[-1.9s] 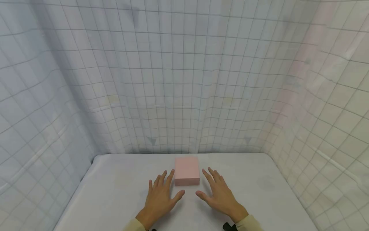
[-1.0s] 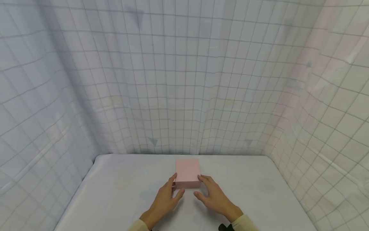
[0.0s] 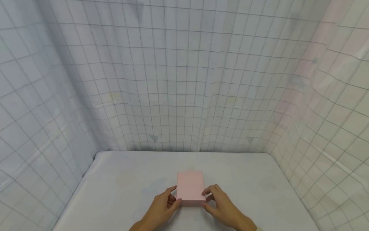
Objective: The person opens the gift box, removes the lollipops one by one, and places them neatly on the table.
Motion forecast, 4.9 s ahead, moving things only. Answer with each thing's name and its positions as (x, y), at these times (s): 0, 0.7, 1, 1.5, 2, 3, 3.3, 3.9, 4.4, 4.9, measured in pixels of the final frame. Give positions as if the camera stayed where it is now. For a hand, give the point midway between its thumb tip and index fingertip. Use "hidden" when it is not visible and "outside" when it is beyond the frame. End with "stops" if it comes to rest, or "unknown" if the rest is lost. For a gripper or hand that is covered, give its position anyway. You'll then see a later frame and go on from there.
pink box lid: (191, 186) (193, 197) (193, 199) (193, 199) (194, 198) (193, 198) (193, 198) (193, 192) (187, 186) (178, 181)
pink gift box base: (191, 203) (193, 215) stops
left hand: (174, 193) (175, 204) (175, 205) (178, 200) (177, 199) (177, 200) (178, 199) (177, 192) (172, 187) (164, 178)
right hand: (196, 200) (201, 210) (201, 211) (199, 201) (198, 198) (198, 198) (198, 198) (198, 191) (192, 182) (183, 176)

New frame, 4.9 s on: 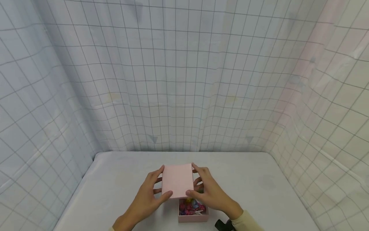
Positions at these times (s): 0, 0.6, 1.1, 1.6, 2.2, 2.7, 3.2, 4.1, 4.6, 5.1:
pink box lid: (178, 181) (166, 178) (161, 174) (155, 171) (153, 176) stops
left hand: (164, 178) (152, 172) (146, 169) (140, 170) (135, 178) (139, 181) (158, 183) (182, 198) stops
right hand: (183, 176) (173, 174) (168, 173) (160, 178) (156, 189) (159, 189) (168, 185) (180, 200) (181, 202) (182, 204)

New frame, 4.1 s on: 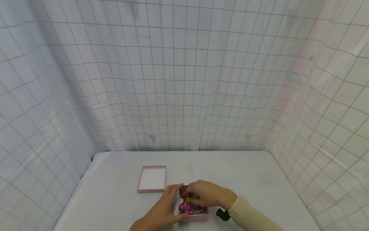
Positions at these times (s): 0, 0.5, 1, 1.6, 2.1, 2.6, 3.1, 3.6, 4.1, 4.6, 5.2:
yellow lollipop: (188, 200) (189, 201) (189, 202) (190, 202) (190, 201) (190, 198) (188, 195) (190, 191) (195, 187) (202, 180) (209, 177)
right hand: (180, 200) (181, 202) (182, 204) (182, 204) (182, 202) (182, 200) (181, 196) (182, 193) (186, 189) (194, 182) (202, 177)

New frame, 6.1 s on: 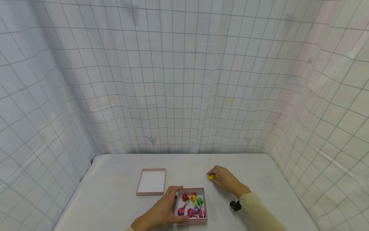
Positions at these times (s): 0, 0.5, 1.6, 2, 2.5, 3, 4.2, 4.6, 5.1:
red lollipop: (186, 197) (186, 197) (186, 197) (186, 197) (186, 197) (186, 197) (188, 199) (189, 197) (193, 191)
right hand: (204, 177) (204, 178) (204, 177) (196, 180) (185, 194) (181, 200) (184, 198) (187, 196) (193, 190)

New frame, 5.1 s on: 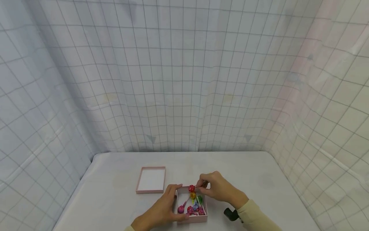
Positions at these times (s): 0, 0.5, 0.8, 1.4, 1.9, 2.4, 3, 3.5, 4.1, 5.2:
red lollipop: (192, 189) (198, 183) (204, 182) (209, 182) (211, 182) stops
right hand: (192, 188) (199, 183) (203, 180) (208, 181) (210, 182) (212, 183) (212, 182) (213, 181) (206, 183) (179, 202)

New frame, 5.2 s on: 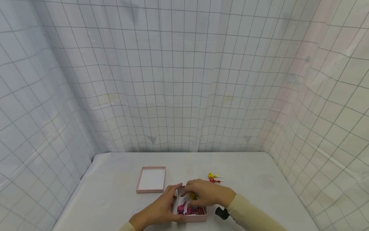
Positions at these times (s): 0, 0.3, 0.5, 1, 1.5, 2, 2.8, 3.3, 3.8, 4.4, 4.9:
pink lollipop: (181, 209) (181, 209) (181, 209) (183, 210) (183, 210) (184, 204) (195, 195) (199, 191) (205, 187) (213, 186) (215, 187)
right hand: (179, 201) (177, 203) (176, 204) (178, 210) (178, 209) (179, 205) (188, 197) (192, 192) (197, 188) (206, 187) (208, 188)

